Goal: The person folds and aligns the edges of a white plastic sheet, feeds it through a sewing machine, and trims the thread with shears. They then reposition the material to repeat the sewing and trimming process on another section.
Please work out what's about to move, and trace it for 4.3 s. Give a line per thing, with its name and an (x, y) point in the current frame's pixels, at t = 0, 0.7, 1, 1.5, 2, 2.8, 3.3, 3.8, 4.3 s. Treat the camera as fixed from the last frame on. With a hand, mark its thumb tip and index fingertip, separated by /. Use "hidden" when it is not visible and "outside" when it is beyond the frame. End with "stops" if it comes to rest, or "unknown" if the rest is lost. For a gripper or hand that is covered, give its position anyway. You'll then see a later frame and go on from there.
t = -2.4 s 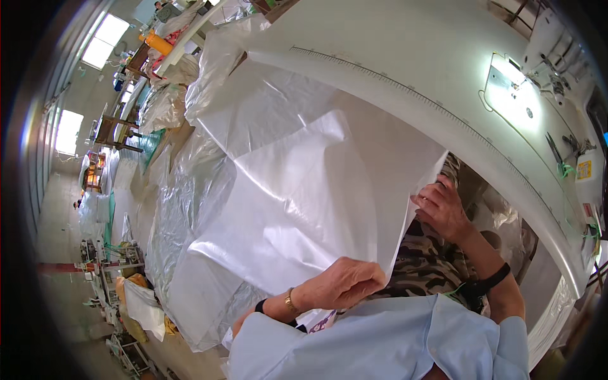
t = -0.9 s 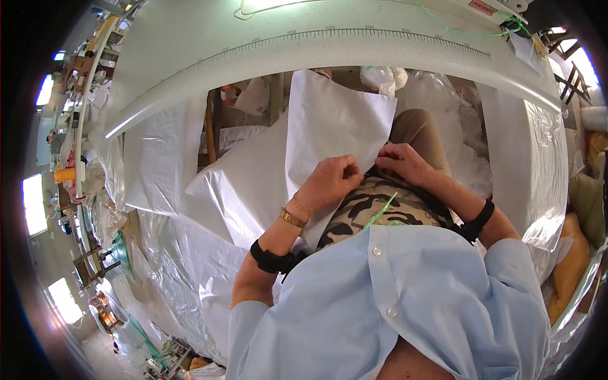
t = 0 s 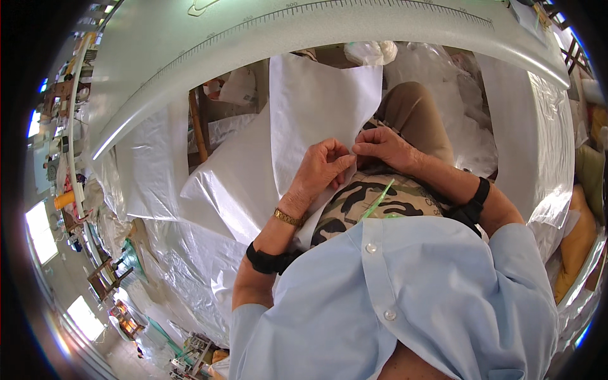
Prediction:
white plastic sheet: (290, 142) (288, 142) (287, 142) (288, 139) (288, 140) (289, 138) (254, 155) (280, 187) (206, 211)
left hand: (352, 157)/(348, 159) (351, 157)/(353, 162) (349, 156)/(352, 161) (350, 156)/(351, 161) (351, 156)/(351, 163) (345, 157)/(340, 163) (360, 164)/(333, 128) (261, 169)/(259, 149) unknown
right hand: (354, 147)/(353, 156) (351, 147)/(354, 158) (352, 148)/(354, 158) (353, 148)/(353, 158) (353, 150)/(353, 158) (357, 125)/(353, 123) (341, 109)/(333, 102) (321, 152)/(310, 131) (463, 99)/(457, 102)

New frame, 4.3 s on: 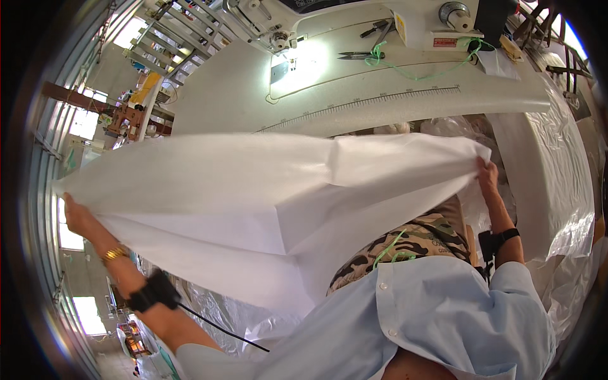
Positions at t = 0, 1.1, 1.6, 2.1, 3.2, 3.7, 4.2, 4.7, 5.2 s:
white plastic sheet: (280, 204) (314, 202) (305, 193) (306, 204) (285, 171) stops
clear plastic liner bag: hidden hidden hidden hidden (468, 48) (288, 184) (336, 211) (350, 205) (355, 191)
right hand: (473, 159)/(471, 164) (414, 200)/(407, 214) (432, 165)/(430, 167) (461, 188)/(464, 190) unknown

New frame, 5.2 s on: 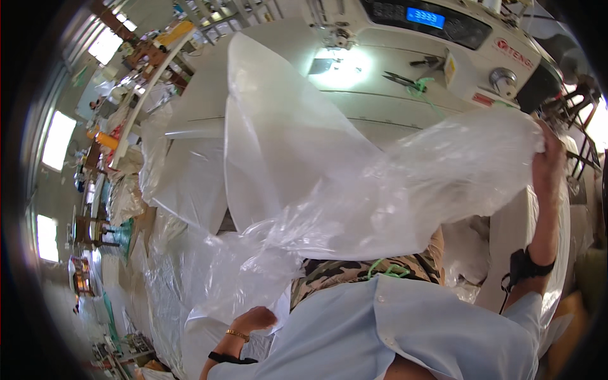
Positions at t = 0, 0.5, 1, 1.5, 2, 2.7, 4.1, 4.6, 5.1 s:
clear plastic liner bag: (356, 204) (408, 138) (328, 165) (382, 193) (316, 149) (318, 149) (320, 160) (308, 160) (342, 187)
left hand: (269, 321)/(269, 322) (377, 134)/(361, 79) (80, 120)/(77, 110) (344, 157)/(338, 104) (257, 115)/(261, 124) (237, 120)/(237, 119) (223, 115)/(230, 116) (244, 152)/(233, 135) (266, 194)/(258, 174)
right hand: (537, 139)/(535, 117) (426, 133)/(429, 85) (446, 199)/(441, 188) (370, 139)/(372, 124) (461, 117)/(420, 96) (446, 143)/(404, 133) (423, 168)/(413, 182) (398, 160)/(393, 156) (354, 139)/(334, 119)

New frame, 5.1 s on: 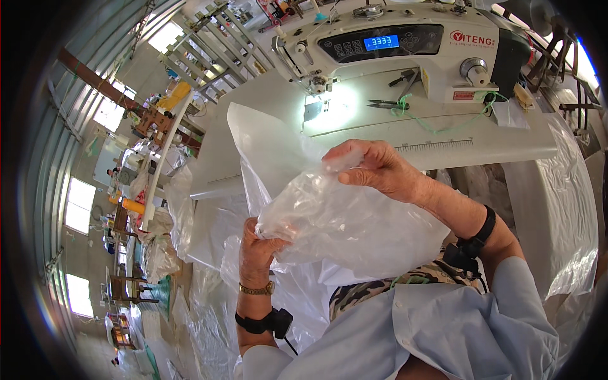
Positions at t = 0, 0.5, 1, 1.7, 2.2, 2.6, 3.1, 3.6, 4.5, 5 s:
white plastic sheet: (280, 166) (280, 166) (280, 166) (280, 166) (280, 166) (280, 166) (280, 166) (280, 166) (280, 166) (305, 211)
clear plastic liner bag: (347, 218) (356, 230) (341, 234) (348, 238) (354, 234) (352, 236) (353, 237) (344, 227) (320, 204) (297, 196)
left hand: (286, 237)/(276, 222) (324, 244)/(302, 190) (306, 180)/(313, 189) (332, 181)/(330, 187) (319, 175)/(331, 206) (334, 187)/(336, 196) (342, 195)/(332, 193) (318, 171)/(326, 182) (268, 125)/(273, 137) (252, 121)/(254, 126)
right hand: (343, 178)/(327, 163) (340, 162)/(354, 183) (348, 190)/(373, 203) (349, 204)/(361, 212) (342, 205)/(357, 199) (350, 181)/(358, 205) (349, 201)/(355, 205) (354, 189)/(357, 185) (330, 160)/(325, 137) (324, 154)/(329, 140)

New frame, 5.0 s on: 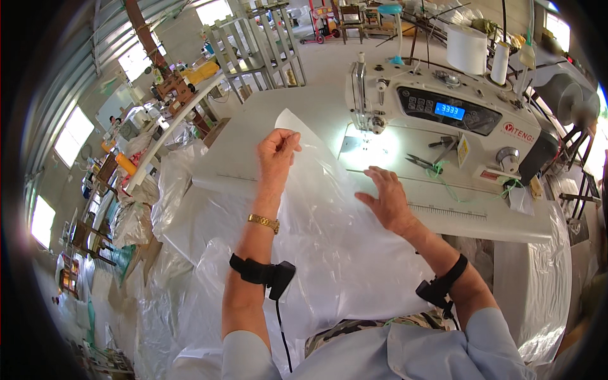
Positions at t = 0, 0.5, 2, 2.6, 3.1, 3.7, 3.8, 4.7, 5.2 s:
white plastic sheet: (328, 242) (347, 265) (396, 280) (390, 279) (388, 278) (381, 279) stops
clear plastic liner bag: (318, 223) (343, 243) (384, 255) (386, 261) (390, 262) (387, 263) (388, 263) (381, 258) (381, 260)
left hand: (299, 134)/(299, 139) (336, 144)/(335, 147) (390, 176)/(384, 175) (384, 176)/(378, 180) (389, 175)/(384, 175) (382, 170)/(379, 173) (385, 169)/(378, 171) (375, 202)/(366, 195) (386, 186)/(376, 184)
right hand: (356, 191)/(363, 179) (377, 253)/(386, 251) (397, 193)/(394, 205) (407, 194)/(404, 204) (402, 198)/(394, 209) (397, 189)/(398, 197) (397, 191)/(397, 198) (402, 191)/(398, 188) (396, 195)/(399, 189)

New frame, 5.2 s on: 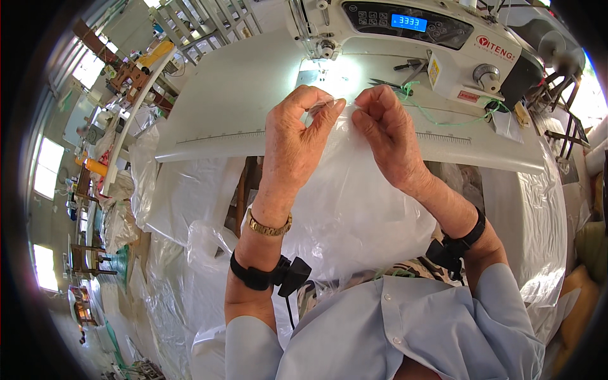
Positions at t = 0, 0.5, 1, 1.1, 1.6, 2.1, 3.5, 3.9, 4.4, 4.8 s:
white plastic sheet: (347, 218) (346, 215) (350, 211) (350, 210) (346, 212) (342, 212) (333, 221) stops
clear plastic liner bag: (351, 195) (350, 196) (353, 192) (352, 192) (349, 197) (342, 196) (336, 202) (333, 202) (333, 199) (330, 205)
left hand: (342, 106)/(330, 106) (343, 106)/(338, 111) (343, 105)/(333, 117) (343, 106)/(332, 119) (346, 101)/(321, 116) (327, 82)/(312, 81) (339, 124)/(322, 148) (330, 120)/(323, 139) (324, 116)/(322, 129) (323, 117)/(323, 128)
right hand: (358, 116)/(360, 109) (348, 126)/(354, 119) (353, 112)/(353, 121) (351, 115)/(354, 124) (346, 113)/(351, 124) (338, 126)/(366, 146) (340, 142)/(363, 153) (339, 145)/(364, 157) (338, 141)/(363, 152) (341, 150)/(333, 127)

